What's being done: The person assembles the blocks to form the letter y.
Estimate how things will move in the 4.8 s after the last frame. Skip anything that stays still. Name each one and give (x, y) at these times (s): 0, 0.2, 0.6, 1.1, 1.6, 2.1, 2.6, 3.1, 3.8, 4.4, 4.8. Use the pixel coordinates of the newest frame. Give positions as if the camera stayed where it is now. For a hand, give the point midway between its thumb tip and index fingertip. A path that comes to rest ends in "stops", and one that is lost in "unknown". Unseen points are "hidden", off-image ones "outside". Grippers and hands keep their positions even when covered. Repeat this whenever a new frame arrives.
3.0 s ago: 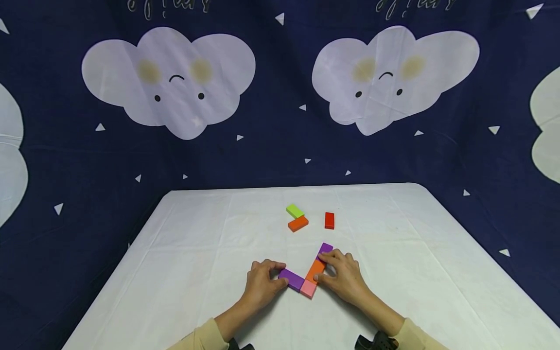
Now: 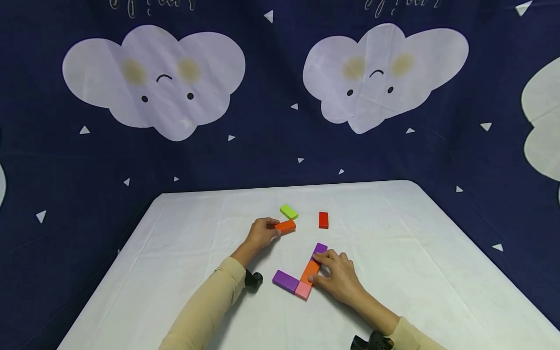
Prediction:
orange block: (285, 227) (278, 231) (266, 241) (259, 263) (258, 269) (259, 270) (259, 271) (258, 271) (261, 271) stops
left hand: (280, 229) (272, 232) (259, 242) (252, 261) (252, 267) (254, 266) (254, 266) (255, 267) (258, 266) stops

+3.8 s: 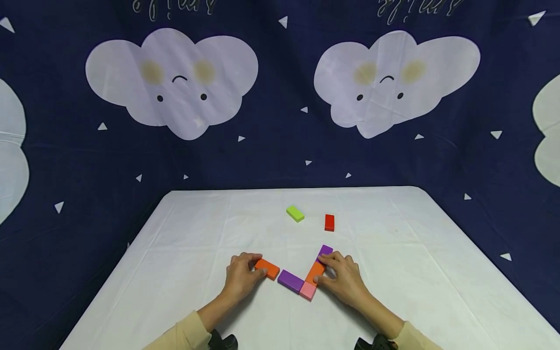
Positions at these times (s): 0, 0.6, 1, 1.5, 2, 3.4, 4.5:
left hand: (264, 265) (267, 264) (268, 264) (269, 264) (268, 264) (274, 234) (296, 206)

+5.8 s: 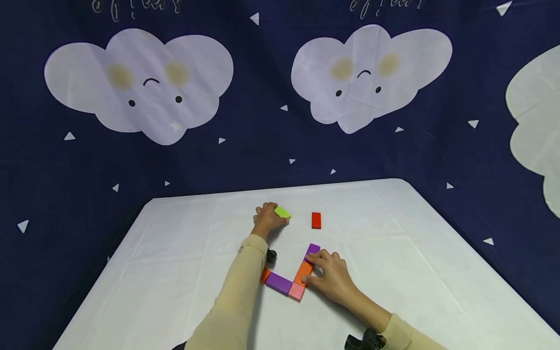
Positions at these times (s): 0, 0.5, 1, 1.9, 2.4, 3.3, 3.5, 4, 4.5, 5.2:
lime green block: (283, 213) (279, 207) (270, 207) (271, 244) (278, 283) (284, 333) stops
left hand: (283, 213) (280, 207) (272, 207) (275, 245) (282, 284) (287, 335) (286, 337) (288, 323) (287, 326) (291, 332)

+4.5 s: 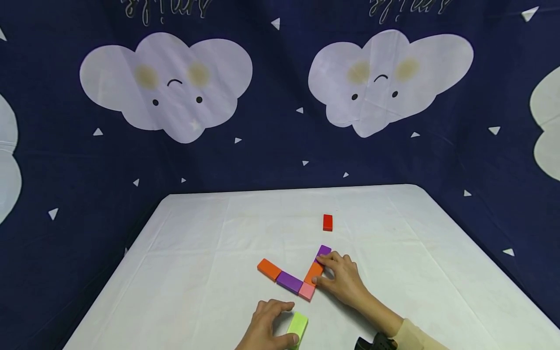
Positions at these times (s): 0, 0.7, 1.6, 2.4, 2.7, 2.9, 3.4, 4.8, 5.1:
lime green block: (297, 331) (296, 329) (295, 312) stops
left hand: (298, 323) (302, 329) (301, 313) (302, 308) (302, 308) unknown

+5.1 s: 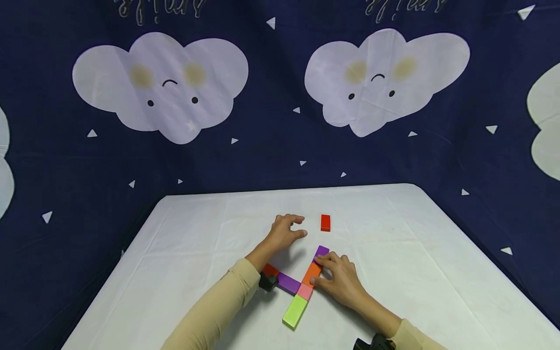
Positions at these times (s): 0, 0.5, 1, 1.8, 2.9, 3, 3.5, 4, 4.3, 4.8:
red block: (326, 223) (326, 223) (326, 223) (324, 223) (299, 228) (296, 232) (282, 262) (273, 297) (269, 322) (267, 342)
left hand: (306, 226) (317, 219) (323, 220) (326, 223) (302, 228) (298, 233) (284, 263) (277, 298) (272, 323) (271, 342)

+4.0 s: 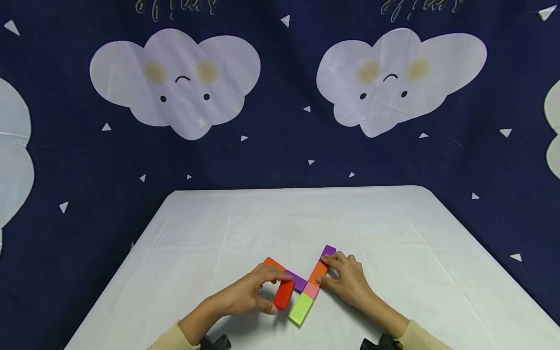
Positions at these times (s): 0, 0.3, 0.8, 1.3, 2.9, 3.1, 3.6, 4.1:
red block: (283, 295) (279, 320) (277, 339) (277, 341) (278, 342) (278, 342) (283, 338) (285, 336)
left hand: (286, 296) (281, 320) (279, 340) (281, 346) (285, 343) (285, 342) (288, 337) (290, 334)

